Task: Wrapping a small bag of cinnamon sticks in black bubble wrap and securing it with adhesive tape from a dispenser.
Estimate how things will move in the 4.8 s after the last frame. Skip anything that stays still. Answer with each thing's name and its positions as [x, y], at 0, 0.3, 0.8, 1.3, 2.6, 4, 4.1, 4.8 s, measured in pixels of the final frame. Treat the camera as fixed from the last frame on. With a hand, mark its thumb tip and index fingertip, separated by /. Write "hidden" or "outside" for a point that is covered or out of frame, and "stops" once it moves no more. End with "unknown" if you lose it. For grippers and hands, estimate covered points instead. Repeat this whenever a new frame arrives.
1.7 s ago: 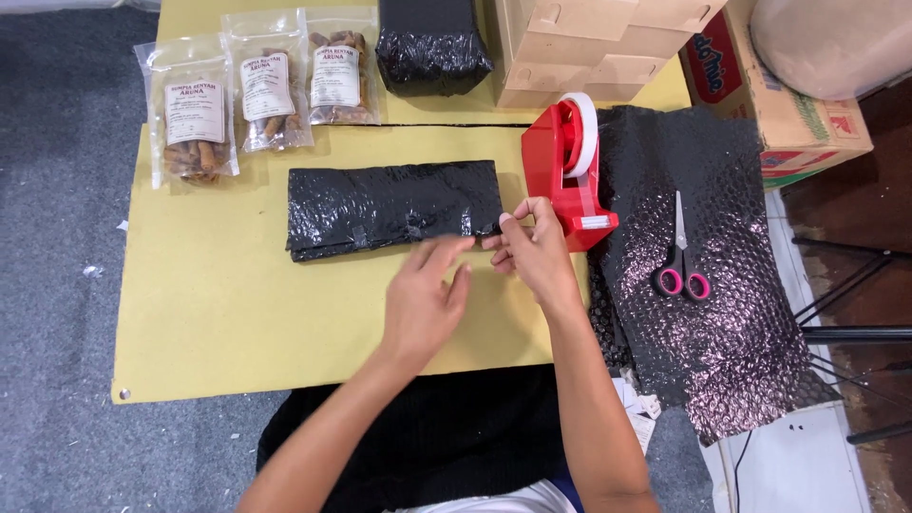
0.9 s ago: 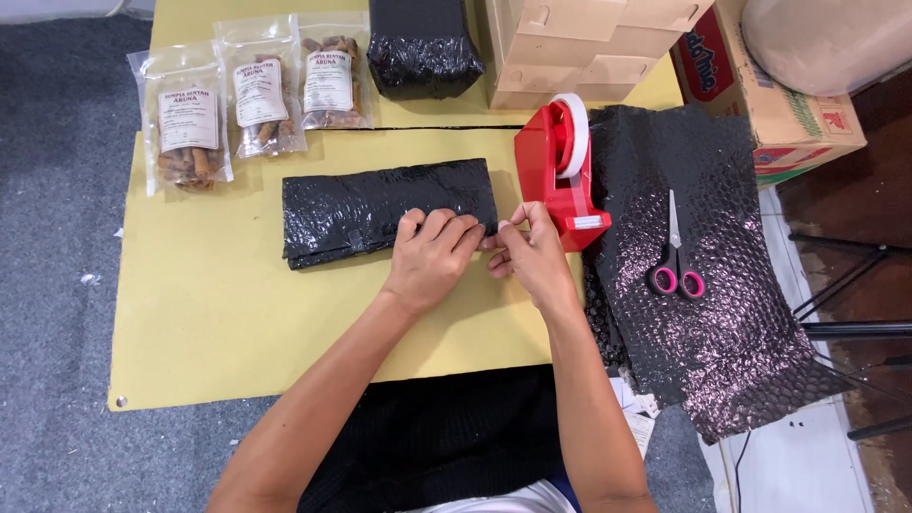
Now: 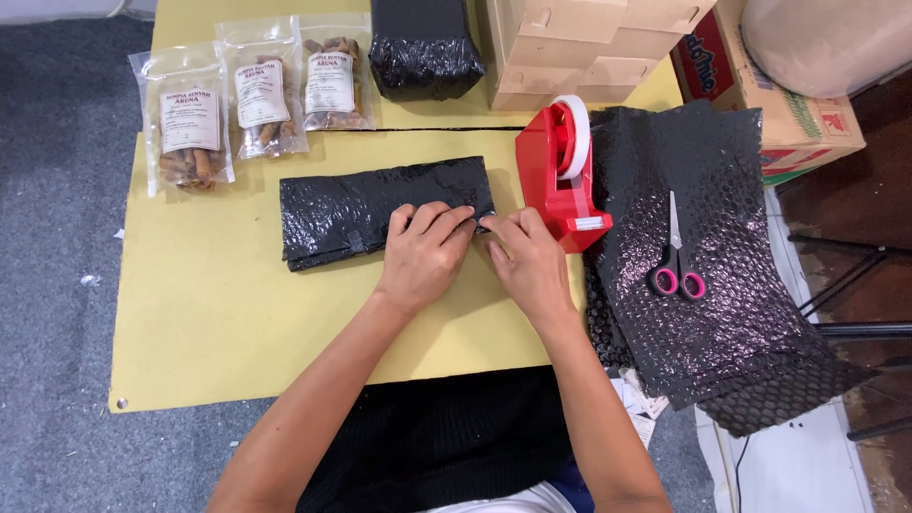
flat black bubble-wrap package: [386, 212] [385, 212] [386, 213] [395, 206] [405, 202] stops
left hand: [471, 223]/[474, 225] [472, 226]/[475, 226] [471, 230]/[473, 226] [406, 245]/[401, 194] [535, 245]/[540, 217] [295, 278]/[298, 268] [316, 273]/[325, 275] [331, 275]/[334, 277]
right hand: [493, 242]/[484, 222] [485, 234]/[483, 223] [487, 229]/[487, 228] [492, 218]/[494, 217] [583, 216]/[582, 206] [500, 269]/[499, 254] [466, 277]/[463, 257] [388, 285]/[396, 265]

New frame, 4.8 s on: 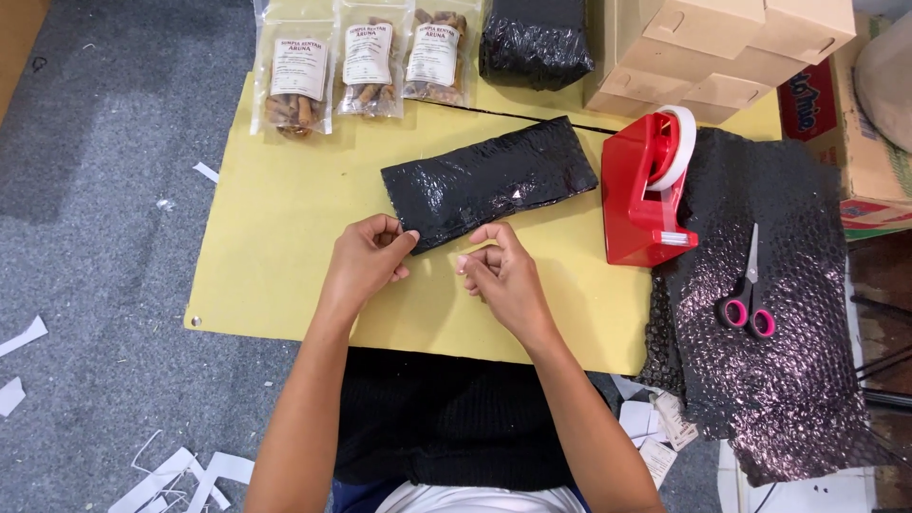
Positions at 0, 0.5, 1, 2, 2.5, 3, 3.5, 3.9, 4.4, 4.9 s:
left hand: [409, 240]/[410, 244] [412, 229]/[394, 222] [411, 237]/[417, 223] [412, 243]/[417, 221] [418, 235]/[418, 222] [420, 234]/[419, 221] [418, 242]/[411, 220] [421, 254]/[410, 221] [453, 226]/[462, 190] [495, 195]/[475, 156]
right hand: [462, 261]/[472, 243] [448, 269]/[459, 258] [463, 250]/[472, 241] [429, 234]/[446, 229] [438, 235]/[449, 227] [439, 245]/[455, 236] [454, 252]/[471, 245] [466, 250]/[481, 245] [527, 217]/[515, 176] [544, 205]/[565, 165]

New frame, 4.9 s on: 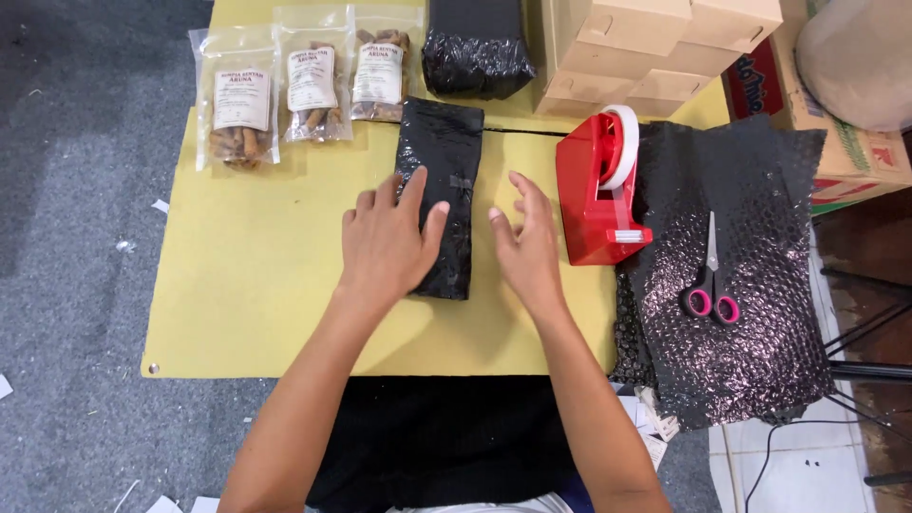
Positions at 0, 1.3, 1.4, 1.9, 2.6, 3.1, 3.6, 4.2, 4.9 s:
flat black bubble-wrap package: [437, 198] [456, 219] [455, 224] [452, 228] [453, 232] [452, 232] [452, 223] [453, 230] [451, 236]
left hand: [443, 209]/[422, 172] [456, 153]/[448, 145] [457, 158]/[449, 148] [437, 147]/[428, 129] [436, 162]/[432, 156] [450, 156]/[448, 155] [457, 149]/[449, 133] [457, 153]/[444, 113] [449, 167]/[444, 140]
right hand: [496, 214]/[512, 172] [469, 149]/[474, 142] [471, 154]/[477, 144] [481, 154]/[491, 139] [487, 163]/[494, 155] [471, 159]/[479, 149] [479, 163]/[495, 145] [475, 158]/[487, 126] [478, 171]/[489, 139]

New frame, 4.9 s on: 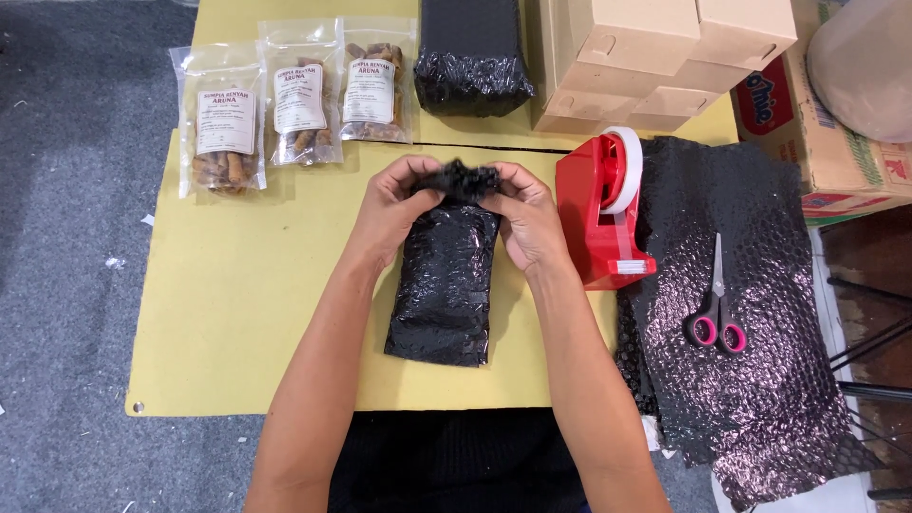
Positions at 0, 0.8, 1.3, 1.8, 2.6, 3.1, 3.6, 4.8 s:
flat black bubble-wrap package: [447, 262] [449, 254] [447, 253] [448, 249] [442, 244] [445, 253] [448, 258] [444, 281]
left hand: [444, 195]/[438, 167] [448, 158]/[470, 123] [423, 128]/[418, 127] [438, 177]/[433, 159] [437, 172]/[432, 163] [449, 194]/[439, 179] [447, 195]/[438, 168] [427, 215]/[435, 191]
right hand: [474, 198]/[486, 164] [477, 185]/[473, 118] [506, 158]/[514, 164] [472, 179]/[482, 166] [480, 182]/[478, 168] [452, 192]/[462, 173] [463, 198]/[473, 168] [460, 222]/[461, 190]

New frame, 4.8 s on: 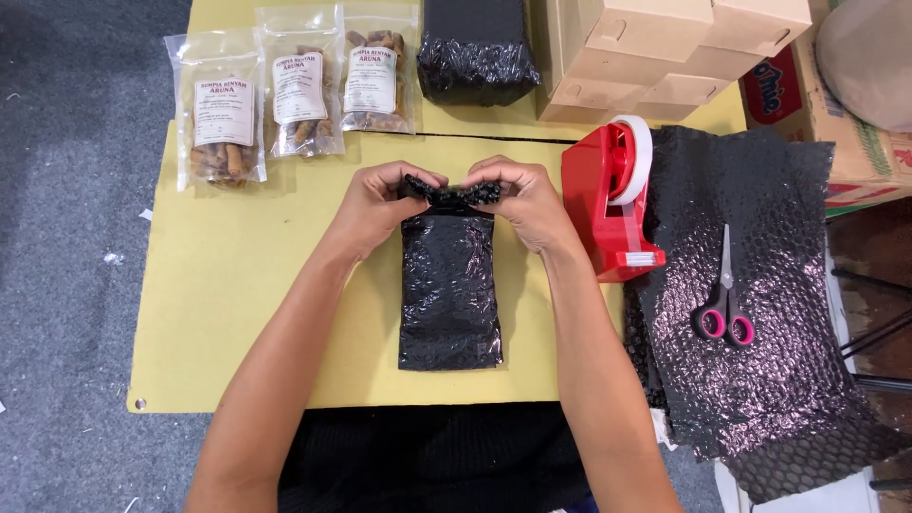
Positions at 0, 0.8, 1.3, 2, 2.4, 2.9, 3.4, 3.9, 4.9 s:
flat black bubble-wrap package: [449, 275] [443, 283] [441, 284] [441, 286] [445, 284] [451, 243] [447, 254] stops
left hand: [432, 208]/[439, 183] [396, 214]/[427, 210] [392, 207]/[419, 218] [464, 272]/[443, 222] [466, 268]/[451, 219] [469, 226]/[452, 177] [458, 233]/[457, 187] [459, 234]/[463, 192] [461, 233]/[464, 192]
right hand: [465, 215]/[467, 182] [469, 216]/[458, 206] [489, 215]/[453, 216] [477, 216]/[457, 222] [482, 233]/[468, 226] [492, 200]/[476, 189] [495, 216]/[475, 200] [499, 225]/[475, 201] [495, 234]/[474, 203]

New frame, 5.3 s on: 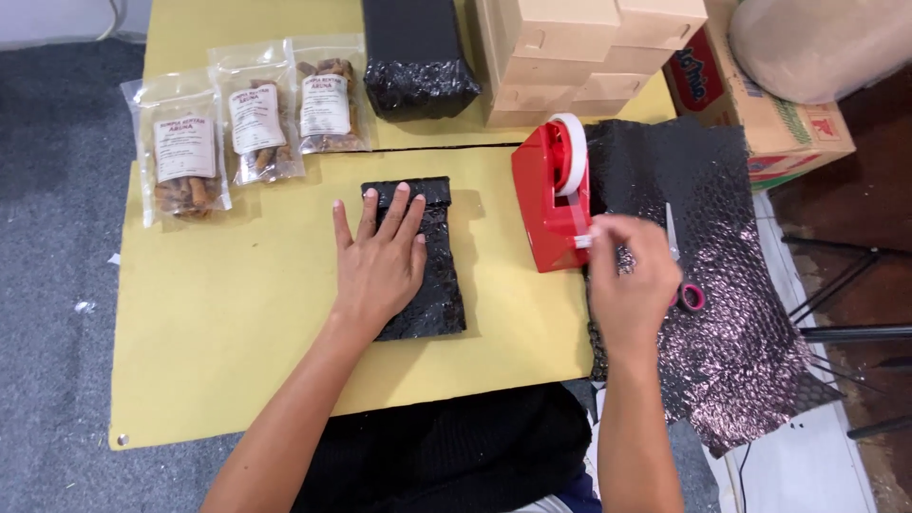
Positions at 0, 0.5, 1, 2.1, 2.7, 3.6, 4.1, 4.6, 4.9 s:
right hand: [597, 228]/[594, 225] [580, 232]/[581, 226] [589, 257]/[592, 249] [487, 246]/[483, 236] [447, 197]/[445, 189] [435, 208]/[437, 198] [442, 218]/[463, 206] [597, 218]/[605, 205] [582, 225]/[576, 221]

